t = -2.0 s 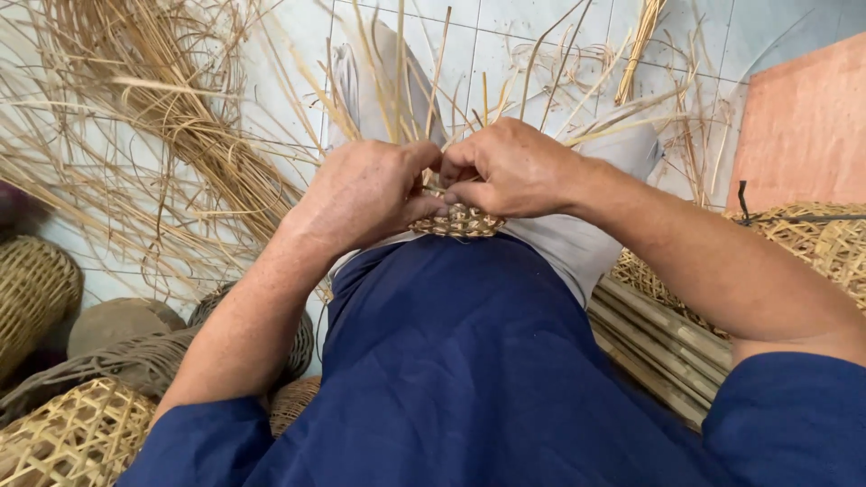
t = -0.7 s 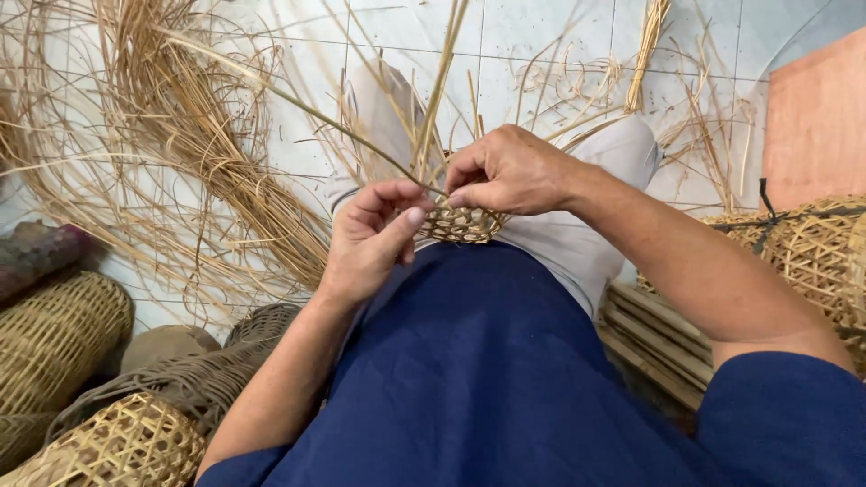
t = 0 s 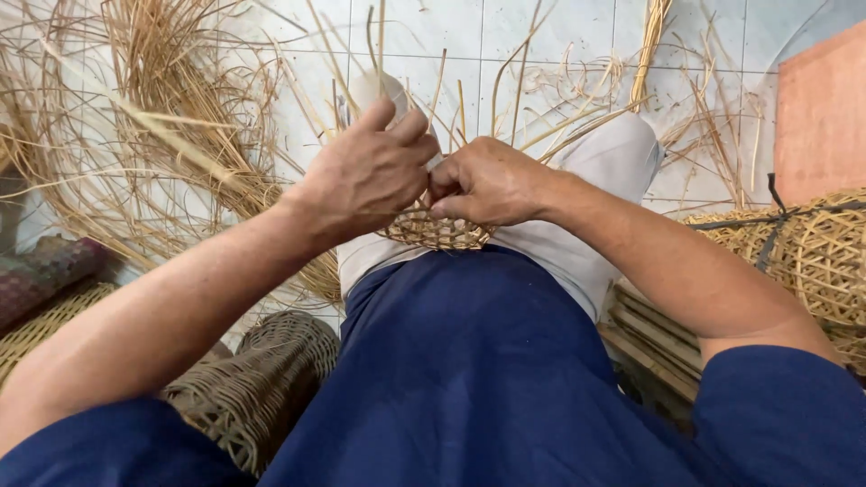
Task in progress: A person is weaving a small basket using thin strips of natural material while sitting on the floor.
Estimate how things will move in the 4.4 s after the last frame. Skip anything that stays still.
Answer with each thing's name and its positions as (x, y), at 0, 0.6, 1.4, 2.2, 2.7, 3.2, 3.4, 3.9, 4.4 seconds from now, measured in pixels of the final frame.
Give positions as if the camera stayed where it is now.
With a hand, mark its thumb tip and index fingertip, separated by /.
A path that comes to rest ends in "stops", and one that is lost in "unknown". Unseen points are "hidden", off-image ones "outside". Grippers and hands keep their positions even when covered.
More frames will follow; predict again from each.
small unfinished woven basket: (438, 225) (440, 222) (432, 226) (437, 223) (438, 226) (438, 222) (448, 221) (455, 220) (459, 221)
left hand: (386, 173)/(387, 174) (258, 216)/(288, 246) (377, 171)/(357, 178) (316, 249)/(289, 258) (345, 126)/(300, 160) (337, 94)/(398, 31) (418, 231)/(406, 196) (444, 223)/(420, 191) (436, 217)/(434, 186)
right hand: (436, 213)/(435, 212) (436, 208)/(431, 204) (434, 214)/(423, 207) (442, 202)/(427, 197) (444, 220)/(440, 230) (436, 215)/(454, 223) (433, 208)/(462, 211) (444, 215)/(475, 216) (460, 215)/(470, 222)

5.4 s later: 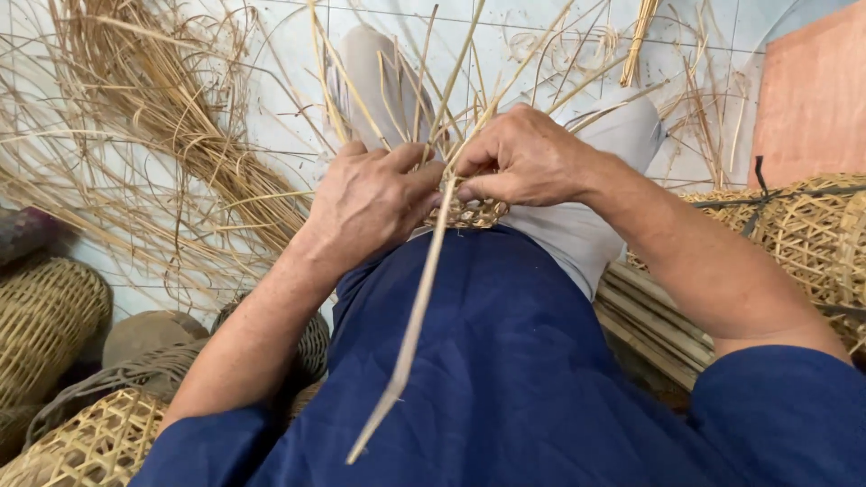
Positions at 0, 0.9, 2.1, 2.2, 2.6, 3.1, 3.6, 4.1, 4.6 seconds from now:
left hand: (438, 197)/(435, 185) (448, 198)/(431, 172) (444, 201)/(431, 189) (448, 195)/(431, 187) (451, 196)/(429, 185) (451, 197)/(431, 189) (454, 204)/(435, 184) (464, 213)/(442, 186) (465, 201)/(441, 174)
right hand: (453, 188)/(457, 192) (440, 145)/(411, 112) (457, 168)/(464, 167) (459, 165)/(471, 166) (461, 162)/(464, 170) (462, 171)/(461, 178) (461, 197)/(465, 188) (468, 206)/(467, 195) (473, 171)/(479, 187)

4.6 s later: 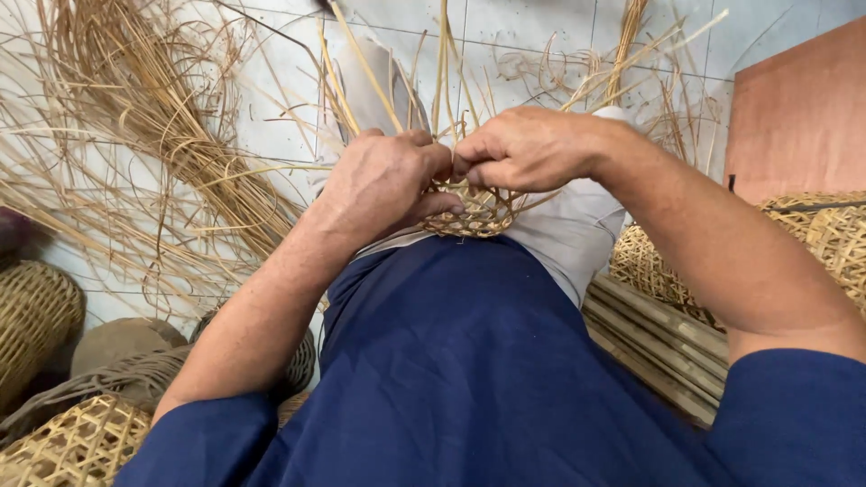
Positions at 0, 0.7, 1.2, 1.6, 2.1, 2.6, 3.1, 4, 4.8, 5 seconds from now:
small unfinished woven basket: (468, 207) (464, 211) (460, 204) (465, 208) (467, 206) (472, 217) (457, 221) (465, 220) (463, 221) (458, 215)
left hand: (461, 205)/(438, 178) (443, 206)/(422, 185) (438, 195)/(418, 174) (443, 196)/(434, 178) (412, 222)/(416, 186) (444, 180)/(490, 154) (438, 175)/(427, 145) (417, 189)/(396, 167) (387, 115)/(351, 130) (415, 66)/(364, 101)
right hand: (471, 176)/(476, 192) (462, 192)/(461, 202) (469, 199)/(449, 192) (465, 189)/(463, 200) (474, 188)/(478, 202) (464, 201)/(450, 198) (452, 210)/(442, 210) (455, 204)/(443, 209) (478, 208)/(458, 219) (466, 208)/(464, 214)

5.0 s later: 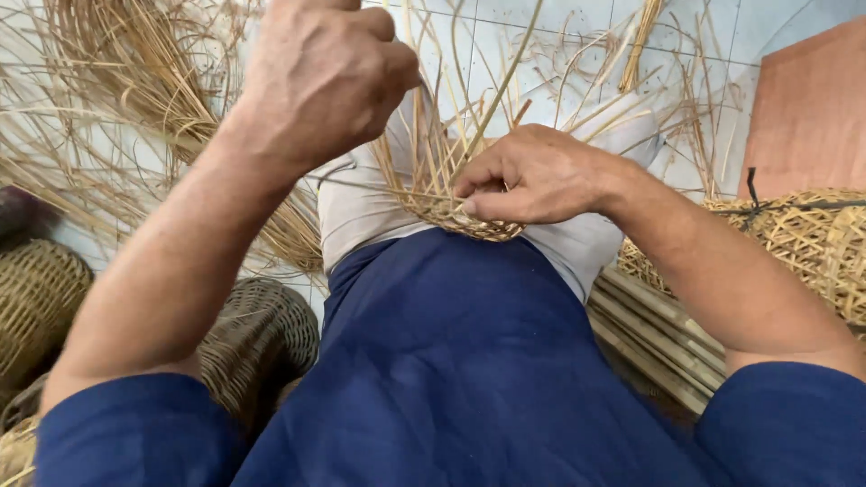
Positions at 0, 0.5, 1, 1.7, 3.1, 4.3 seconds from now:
small unfinished woven basket: (463, 212) (480, 208) (485, 207) (487, 209) (478, 193) (480, 200)
left hand: (421, 56)/(368, 92) (448, 201)/(451, 142) (469, 191)/(445, 163) (456, 204)/(455, 168) (460, 176)/(447, 165) (450, 176)/(420, 174)
right hand: (471, 206)/(469, 211) (466, 188)/(471, 197) (478, 200)/(469, 196) (475, 207)/(467, 203) (460, 122)/(470, 139) (447, 155)/(432, 146)

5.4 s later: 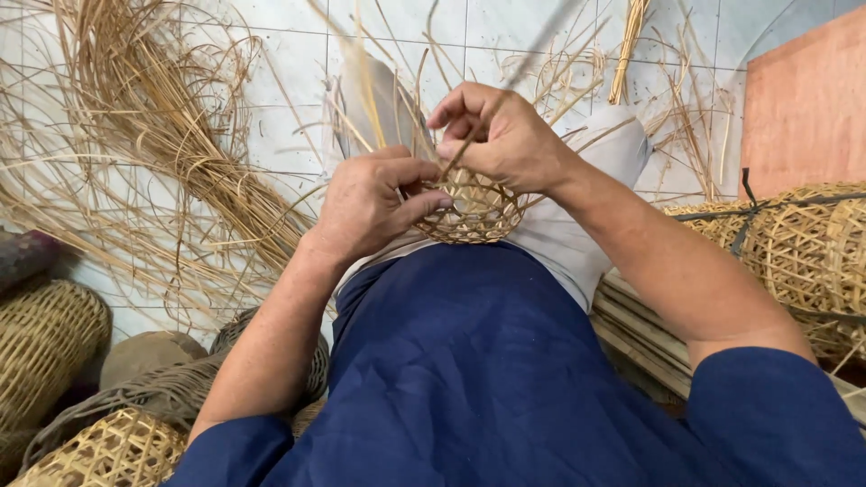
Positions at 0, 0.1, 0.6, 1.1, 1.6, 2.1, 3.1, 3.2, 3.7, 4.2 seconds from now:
small unfinished woven basket: (471, 204) (469, 203) (471, 203) (479, 209) (475, 213) (479, 208) (496, 213) (499, 211) (494, 215) (489, 214)
left hand: (451, 200)/(442, 176) (447, 193)/(435, 178) (457, 188)/(428, 180) (478, 204)/(442, 180) (459, 196)/(433, 149) (453, 184)/(440, 145) (455, 236)/(472, 198) (454, 203)/(468, 177) (472, 180)/(462, 170) (412, 236)/(418, 223)
right hand: (439, 149)/(434, 130) (453, 131)/(441, 115) (532, 119)/(582, 95) (476, 149)/(475, 172) (478, 177)/(484, 182) (473, 202)/(489, 197) (491, 186)/(504, 201) (489, 182)/(498, 202) stops

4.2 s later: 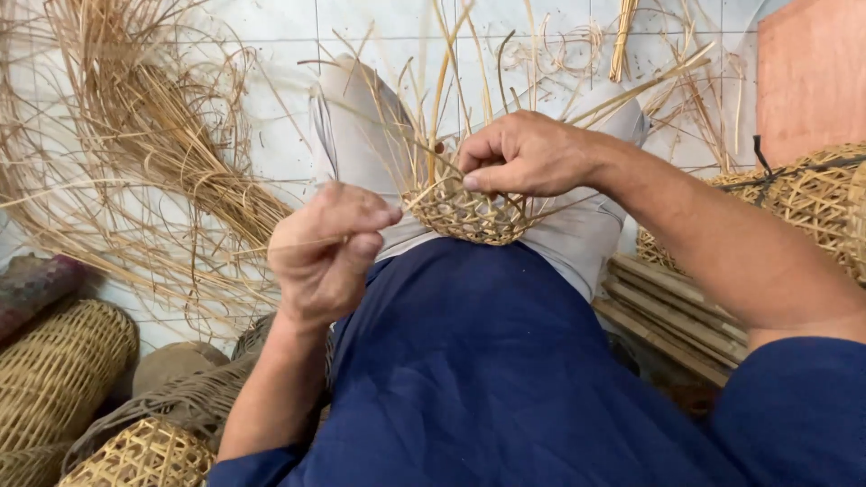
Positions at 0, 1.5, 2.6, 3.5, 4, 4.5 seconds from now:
left hand: (380, 238)/(386, 224) (460, 208)/(435, 143) (436, 189)/(450, 181) (436, 209)/(444, 194) (453, 210)/(445, 170) (452, 205)/(437, 182)
right hand: (468, 180)/(474, 194) (483, 202)/(480, 213) (480, 204)/(478, 214) (472, 206)/(471, 212) (445, 123)/(446, 125) (413, 157)/(404, 103)

